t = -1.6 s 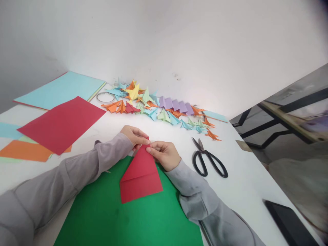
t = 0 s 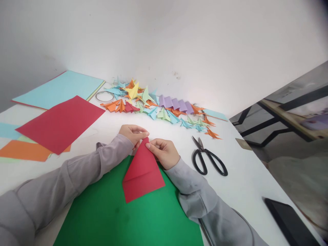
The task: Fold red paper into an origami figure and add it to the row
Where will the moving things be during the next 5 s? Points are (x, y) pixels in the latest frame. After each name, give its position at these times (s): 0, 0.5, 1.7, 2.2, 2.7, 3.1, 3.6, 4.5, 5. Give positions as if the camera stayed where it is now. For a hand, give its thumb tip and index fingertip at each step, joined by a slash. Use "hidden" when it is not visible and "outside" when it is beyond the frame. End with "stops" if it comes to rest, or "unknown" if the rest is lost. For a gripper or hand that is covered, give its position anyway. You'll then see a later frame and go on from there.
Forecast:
partly folded red paper: (143, 174) (143, 175) (143, 173) (142, 173) (140, 172) (139, 173) (137, 176) (139, 169) (142, 165)
right hand: (145, 144)/(146, 148) (144, 146)/(145, 150) (147, 144)/(148, 148) (146, 144)/(148, 149) (146, 145)/(148, 149) (151, 140)/(150, 145) (152, 138)/(153, 143) (156, 135)/(157, 141) (162, 132)/(159, 139)

